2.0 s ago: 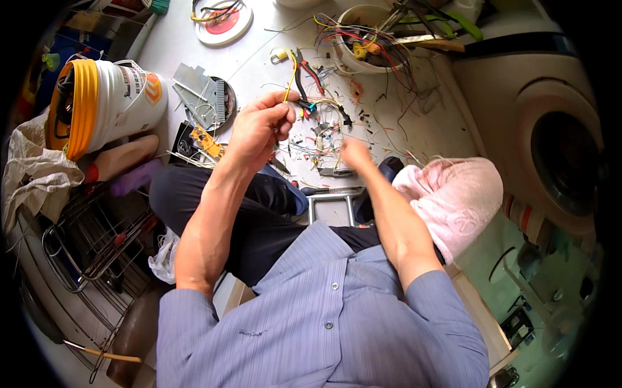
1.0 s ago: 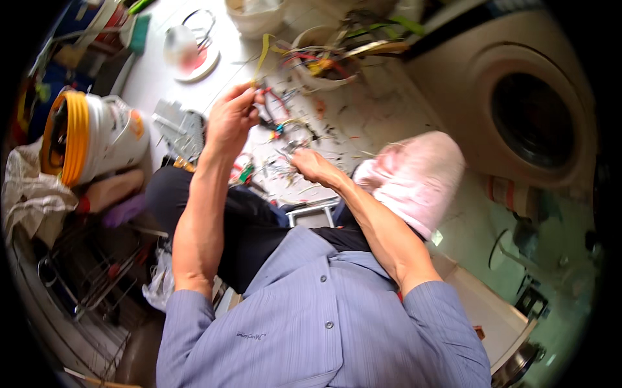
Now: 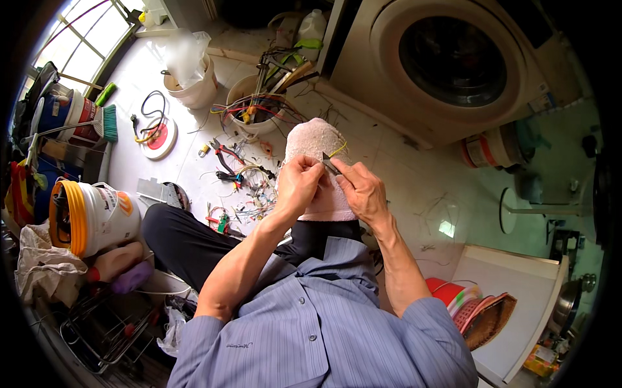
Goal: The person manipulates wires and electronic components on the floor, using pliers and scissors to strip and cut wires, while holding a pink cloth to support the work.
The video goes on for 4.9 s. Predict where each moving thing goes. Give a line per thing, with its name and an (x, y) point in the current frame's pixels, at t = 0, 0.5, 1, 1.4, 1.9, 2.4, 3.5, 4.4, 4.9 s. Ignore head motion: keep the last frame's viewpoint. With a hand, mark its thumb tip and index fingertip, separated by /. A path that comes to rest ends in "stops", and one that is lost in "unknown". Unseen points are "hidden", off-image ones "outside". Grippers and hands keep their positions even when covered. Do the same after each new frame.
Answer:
yellow wire: (336, 152) (331, 155) (330, 154) (331, 133) (334, 130) (331, 139) (315, 163) (317, 157) (330, 149)
metal utility knife: (331, 167) (327, 167) (324, 167) (327, 154) (323, 158) (324, 157) (326, 160) (353, 148) (326, 167)
left hand: (322, 166)/(322, 171) (315, 173)/(312, 181) (310, 172)/(310, 181) (313, 155)/(314, 163) (311, 156)/(310, 166) (306, 168)/(307, 175) (290, 205)/(292, 214) (300, 190)/(301, 198) (310, 173)/(308, 174)
right hand: (340, 179)/(337, 161) (336, 180)/(333, 164) (335, 180)/(330, 163) (339, 166)/(332, 148) (334, 170)/(327, 155) (334, 170)/(326, 154) (336, 168)/(330, 154) (355, 155)/(354, 139) (336, 179)/(331, 163)

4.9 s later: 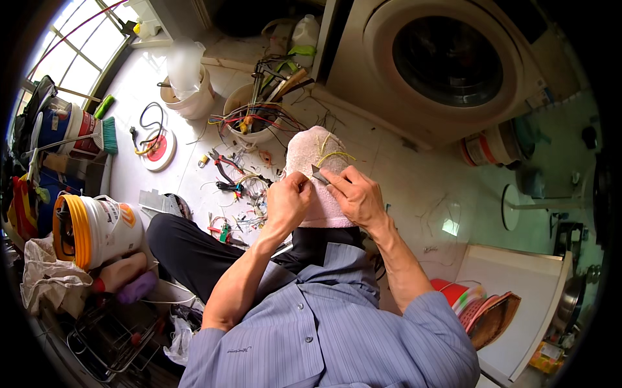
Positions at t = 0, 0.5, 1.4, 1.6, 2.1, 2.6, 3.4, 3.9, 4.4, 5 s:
yellow wire: (327, 157) (323, 160) (323, 167) (323, 163) (325, 163) (324, 168) (316, 166) (320, 178) (323, 164) (325, 165)
metal utility knife: (322, 177) (321, 178) (334, 170) (329, 171) (331, 172) (356, 164) (333, 168) (337, 166) (349, 162) (321, 179)
left hand: (307, 182)/(306, 183) (303, 191)/(302, 190) (306, 202)/(308, 210) (310, 195)/(312, 202) (307, 197)/(308, 204) (303, 199)/(300, 202) (310, 171)/(312, 171) (312, 186)/(313, 190) (309, 179)/(312, 189) (309, 179)/(308, 181)
right hand: (334, 188)/(327, 172) (333, 187)/(326, 172) (342, 182)/(337, 167) (340, 183)/(334, 168) (340, 183)/(335, 168) (349, 171)/(352, 155) (325, 176)/(329, 173) (329, 178)/(332, 177) (339, 165)/(345, 152) (331, 190)/(328, 175)

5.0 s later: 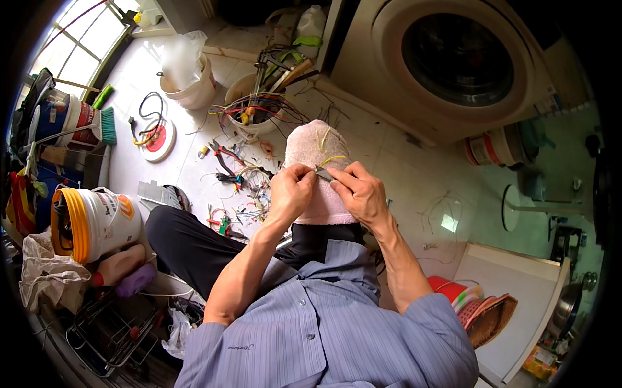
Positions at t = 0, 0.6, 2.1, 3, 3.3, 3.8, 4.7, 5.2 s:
yellow wire: (328, 160) (326, 159) (318, 172) (322, 168) (320, 173) (324, 184) (303, 184) (291, 189)
metal utility knife: (325, 175) (328, 172) (349, 165) (327, 177) (343, 178) (353, 164) (324, 171) (311, 181)
left hand: (312, 173)/(311, 176) (311, 177)/(310, 176) (305, 195)/(306, 201) (307, 182)/(296, 192) (307, 183)/(302, 195) (310, 194)/(314, 201) (292, 200)/(298, 208) (273, 189)/(283, 187)
right hand: (334, 185)/(331, 171) (335, 184)/(334, 168) (349, 179)/(352, 164) (336, 189)/(336, 174) (339, 189)/(341, 172) (335, 172)/(336, 174) (306, 182)/(306, 186) (300, 191)/(303, 193)

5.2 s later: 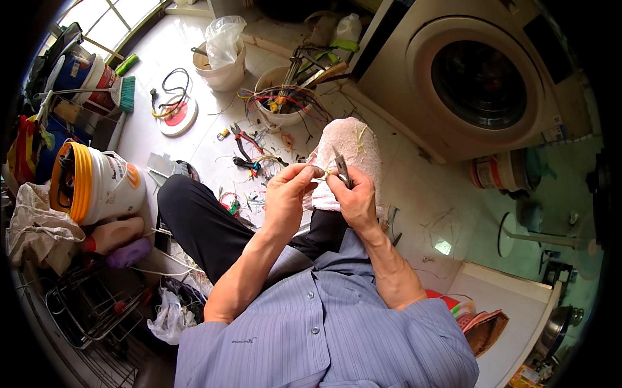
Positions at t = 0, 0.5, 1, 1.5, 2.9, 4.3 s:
yellow wire: (324, 173) (307, 170) (313, 180) (296, 188) (313, 175) (309, 170)
metal utility knife: (342, 169) (363, 155) (345, 147) (397, 135) (345, 164) (353, 160)
left hand: (308, 169)/(316, 169) (282, 168)/(282, 179) (298, 190)/(299, 197) (274, 193)/(278, 200) (299, 172)/(302, 176) (271, 173)/(276, 188)
right hand: (331, 177)/(332, 180) (344, 157)/(343, 164) (326, 156)/(327, 164) (377, 137)/(369, 138) (324, 172)/(323, 175) (337, 166)/(340, 166)

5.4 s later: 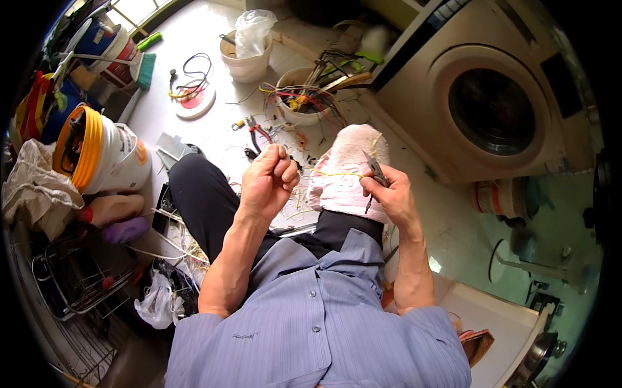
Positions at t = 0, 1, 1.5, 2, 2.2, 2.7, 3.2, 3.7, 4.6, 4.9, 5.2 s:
yellow wire: (330, 175) (344, 171) (356, 176) (362, 178) (366, 176) (358, 184) (350, 170) (358, 168) (376, 161) stops
metal utility knife: (375, 170) (369, 179) (374, 170) (402, 159) (401, 157) (439, 171) (373, 179) (380, 175) (381, 172) (372, 175) (370, 176)
left hand: (272, 144)/(281, 156) (330, 155)/(330, 165) (351, 178)/(347, 184) (347, 182)/(346, 193) (348, 183)/(345, 195) (326, 181)/(324, 189) (330, 176)/(327, 186) (341, 171)/(334, 178) (355, 181)/(347, 190) stops
right hand: (364, 181)/(364, 181) (359, 183)/(362, 180) (361, 174)/(363, 176) (387, 160)/(382, 164) (387, 159)/(381, 163) (431, 165)/(426, 167) (372, 184)/(378, 177) (380, 181)/(383, 176) (383, 180)/(389, 174) (375, 188)/(381, 174) (374, 188)/(378, 173)

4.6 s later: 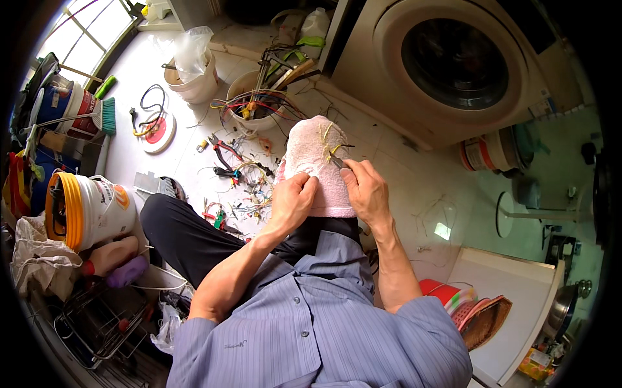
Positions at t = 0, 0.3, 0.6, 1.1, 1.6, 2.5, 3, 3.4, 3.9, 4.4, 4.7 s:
yellow wire: (332, 152) (332, 152) (332, 153) (332, 156) (319, 166) (320, 168) (322, 172) (322, 179) (304, 188) (268, 188) (273, 184)
metal utility knife: (339, 163) (331, 169) (329, 170) (328, 167) (331, 168) (330, 168) (366, 174) (350, 174) (331, 170) (374, 164) (351, 184)
left hand: (314, 179)/(310, 189) (314, 180)/(308, 189) (314, 179)/(309, 188) (310, 182)/(306, 191) (297, 196)/(291, 208) (291, 200)/(288, 215) (299, 191)/(291, 205) (300, 193)/(293, 206) (277, 182)/(267, 204) (248, 173)/(244, 191) (259, 175)/(254, 194)
right hand: (343, 172)/(349, 162) (337, 181)/(339, 165) (336, 182)/(336, 165) (335, 179)/(336, 164) (338, 179)/(338, 165) (337, 179)/(337, 164) (353, 178)/(355, 184) (334, 176)/(330, 185) (317, 189)/(320, 193) (361, 175)/(361, 181) (337, 197)/(337, 204)

